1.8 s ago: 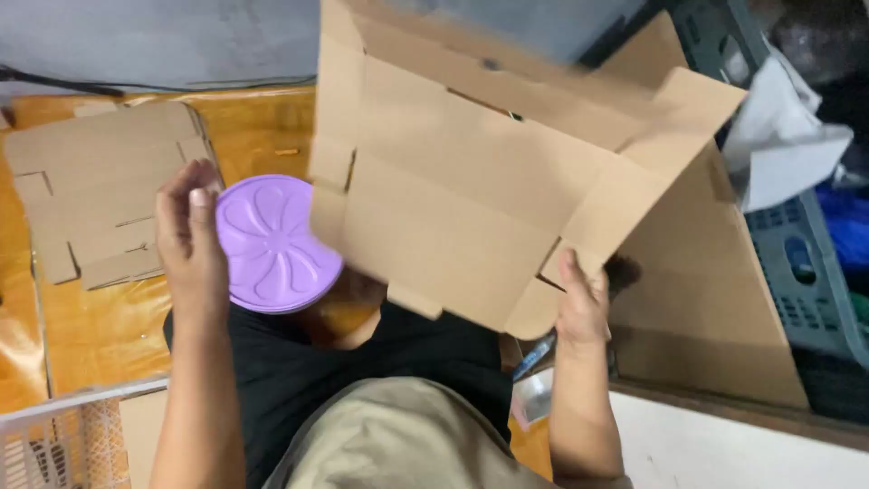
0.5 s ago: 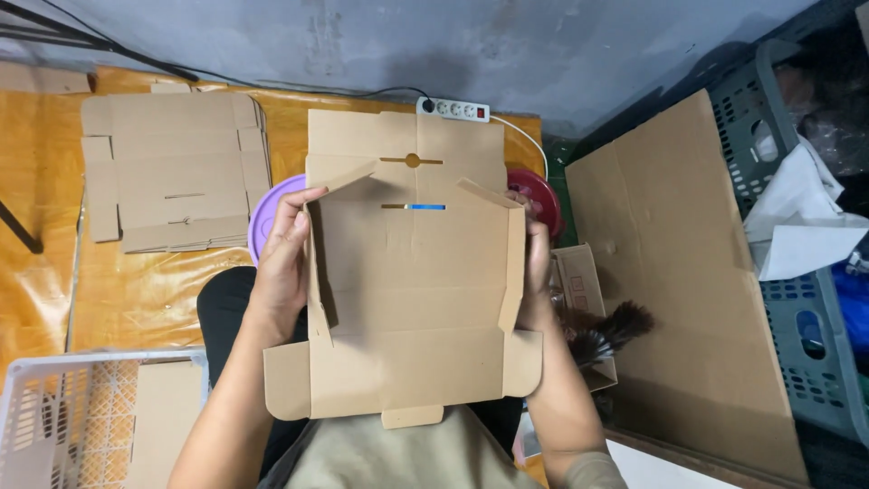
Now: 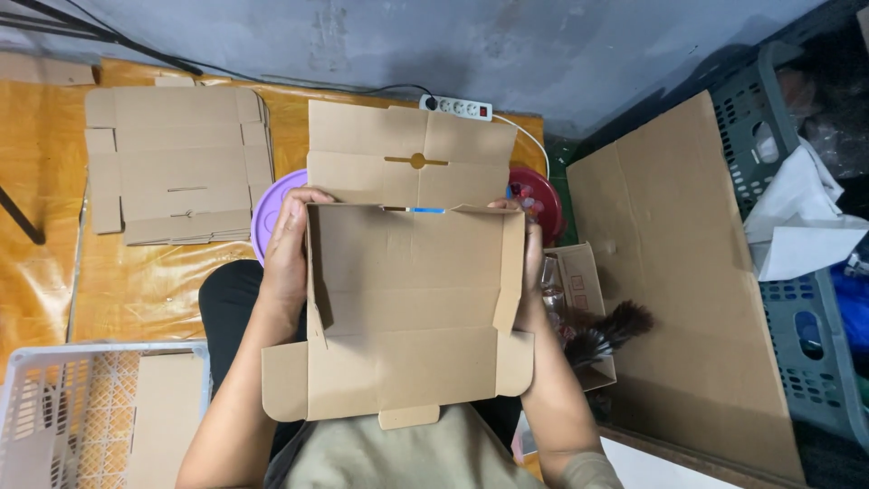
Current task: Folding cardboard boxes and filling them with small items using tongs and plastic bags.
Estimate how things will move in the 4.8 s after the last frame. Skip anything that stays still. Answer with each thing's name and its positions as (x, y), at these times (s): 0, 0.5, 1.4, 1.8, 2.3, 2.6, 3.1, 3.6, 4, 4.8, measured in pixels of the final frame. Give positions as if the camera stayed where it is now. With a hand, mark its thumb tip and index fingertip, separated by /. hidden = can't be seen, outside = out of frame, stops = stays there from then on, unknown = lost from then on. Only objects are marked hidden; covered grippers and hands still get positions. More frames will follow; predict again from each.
brown folding cardboard box: (411, 272) (409, 297) (419, 318) (420, 320) (413, 157) (423, 178) (403, 251) (396, 257) (389, 254) (406, 252)
left hand: (294, 201)/(324, 200) (306, 199)/(318, 193) (362, 235)/(360, 208) (394, 236)/(396, 222) (376, 230)/(338, 195) (367, 266)/(337, 231) (312, 249)/(339, 252) (303, 248)/(301, 250) (302, 237)/(307, 237) (312, 247)/(316, 227)
right hand: (523, 209)/(512, 186) (511, 216)/(508, 205) (484, 227)/(486, 206) (472, 222)/(468, 198) (470, 265)/(517, 223) (483, 253)/(488, 232) (513, 262)/(485, 259) (487, 261)/(502, 233) (483, 254)/(485, 242) (490, 247)/(490, 235)

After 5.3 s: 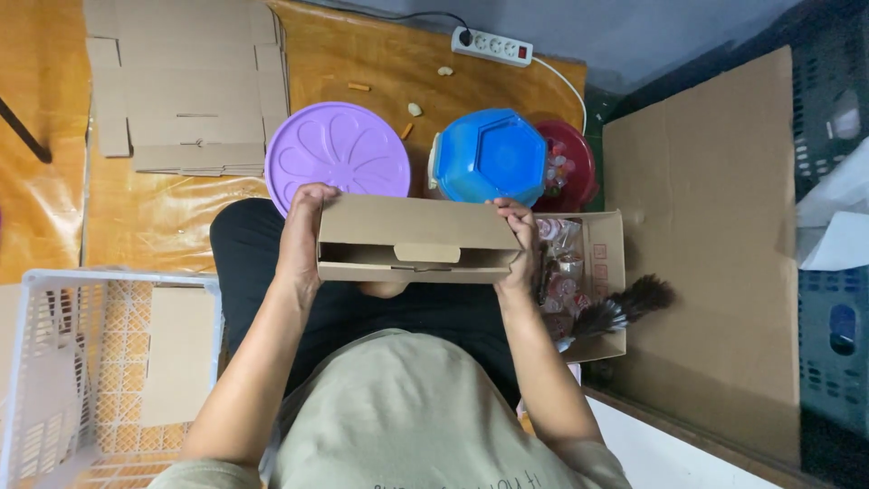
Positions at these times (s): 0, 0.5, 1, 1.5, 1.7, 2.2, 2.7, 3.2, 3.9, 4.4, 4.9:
brown folding cardboard box: (418, 238) (374, 228) (349, 172) (337, 165) stops
Vit water cup with red lid: hidden hidden hidden hidden hidden (578, 288) (558, 290) (589, 289) (535, 273) (488, 279) (484, 275)
left hand: (316, 197)/(326, 190) (291, 197)/(286, 182) (274, 160)/(263, 149) (231, 173)/(232, 167) (199, 194)/(209, 200) (220, 202)/(216, 206) (218, 202)/(216, 210) (201, 207)/(209, 203) (459, 255)/(458, 214) (492, 308)/(497, 240) (487, 302)/(492, 237)
right hand: (513, 215)/(505, 216) (452, 214)/(457, 202) (436, 181)/(442, 171) (435, 190)/(437, 173) (468, 230)/(460, 223) (572, 304)/(575, 295) (551, 304)/(559, 294) (606, 298)/(605, 287) (529, 267)/(519, 278) (478, 268)/(479, 283) (478, 267)/(472, 278)

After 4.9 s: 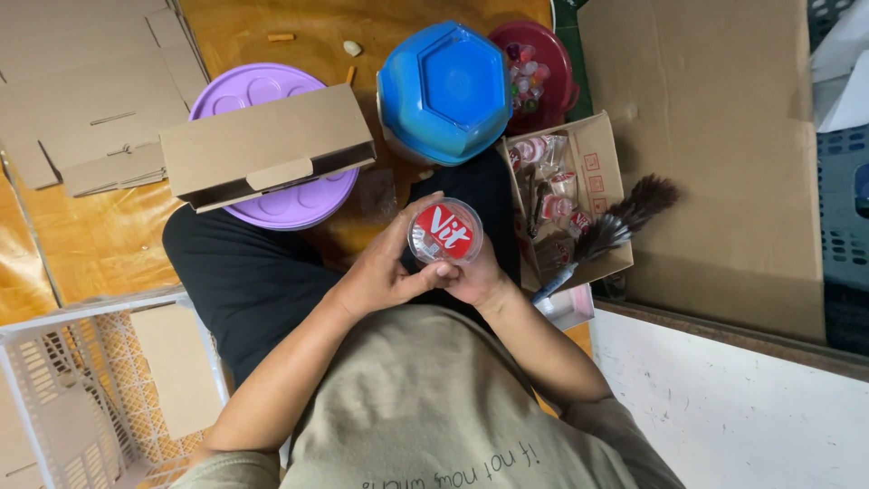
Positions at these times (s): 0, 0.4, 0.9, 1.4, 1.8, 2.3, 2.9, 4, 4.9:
Vit water cup with red lid: (447, 234) (452, 239) (441, 234) (430, 222) (431, 232) (431, 245) (425, 253) (446, 231) (431, 223)
left hand: (447, 269)/(437, 197) (453, 280)/(444, 200) (441, 269)/(430, 191) (437, 257)/(420, 185) (437, 267)/(409, 179) (438, 289)/(410, 192) (441, 298)/(413, 210) (415, 254)/(424, 192) (442, 263)/(399, 178)
right hand: (446, 222)/(442, 235) (454, 218)/(443, 230) (468, 212)/(440, 222) (457, 263)/(462, 180) (437, 273)/(465, 186) (431, 288)/(458, 206) (424, 299)/(457, 218) (479, 256)/(471, 184) (448, 256)/(457, 183)

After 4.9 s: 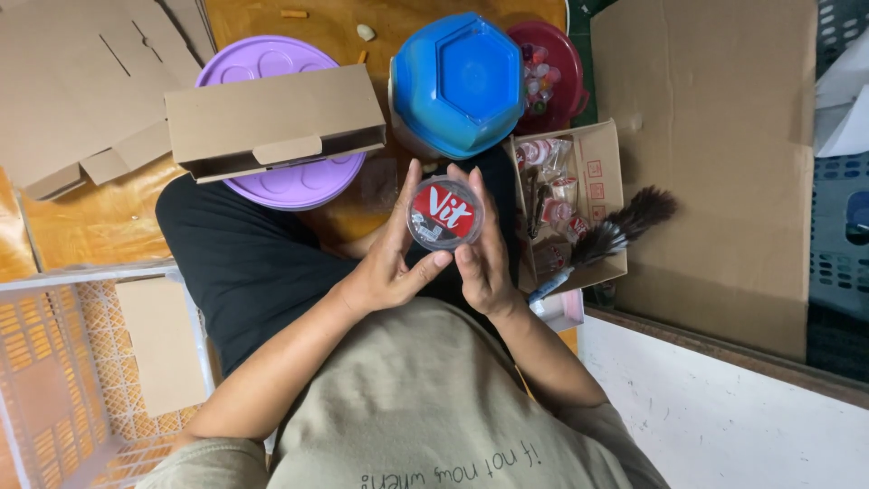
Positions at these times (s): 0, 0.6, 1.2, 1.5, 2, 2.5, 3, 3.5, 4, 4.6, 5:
Vit water cup with red lid: (444, 213) (441, 211) (445, 210) (443, 213) (436, 223) (433, 225) (433, 226) (431, 227) (427, 216) stops
left hand: (451, 255)/(415, 166) (438, 245)/(411, 162) (442, 238)/(431, 171) (436, 220)/(429, 164) (437, 211)/(442, 192) (434, 205)/(442, 189) (429, 205)/(442, 189) (427, 205)/(441, 193) (416, 201)/(423, 164) (412, 199)/(414, 165) (409, 199)/(418, 178)
right hand: (459, 247)/(473, 175) (452, 240)/(477, 174) (453, 234)/(465, 190) (460, 222)/(468, 189) (461, 214)/(454, 190) (456, 210)/(447, 190) (455, 208)/(446, 188) (453, 207)/(443, 189) (449, 214)/(463, 171) (419, 225)/(452, 167) (419, 225)/(449, 170)

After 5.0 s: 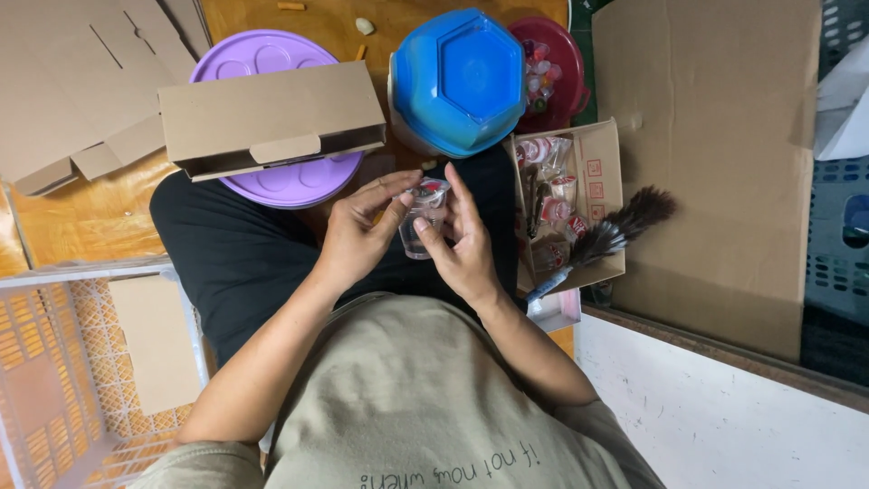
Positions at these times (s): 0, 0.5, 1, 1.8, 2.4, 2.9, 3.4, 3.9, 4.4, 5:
Vit water cup with red lid: (422, 215) (423, 206) (429, 190) (331, 116) (330, 127) (332, 128) (331, 127) (347, 127) stops
left hand: (411, 198)/(420, 177) (406, 196)/(398, 149) (241, 183)/(242, 121) (218, 103)/(221, 93) (204, 106)/(219, 88) (206, 103)/(216, 87) (207, 113)/(209, 85) (88, 163)/(112, 154) (186, 231)/(179, 219) (199, 242)/(190, 229)
right hand: (420, 225)/(451, 168) (403, 226)/(452, 160) (421, 196)/(442, 156) (337, 144)/(323, 94) (324, 126)/(315, 107) (328, 140)/(316, 102) (324, 145)/(324, 109) (503, 192)/(498, 178) (561, 115)/(558, 104) (498, 102)/(506, 90)

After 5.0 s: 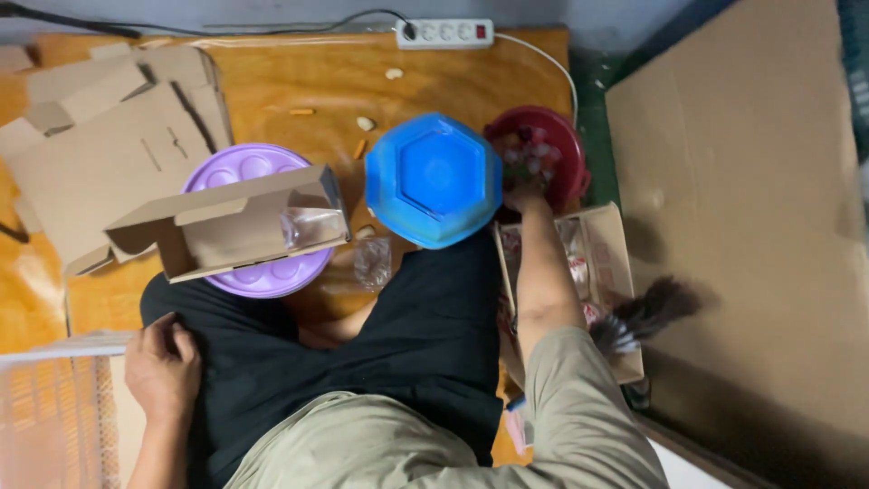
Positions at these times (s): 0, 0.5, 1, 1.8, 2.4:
handful of small red jelly cups: hidden hidden hidden (558, 153) (386, 244)
right hand: (495, 185)/(508, 172) (494, 189)/(503, 173) (484, 168)/(505, 144) (545, 140)/(535, 145) (327, 245)/(316, 255)

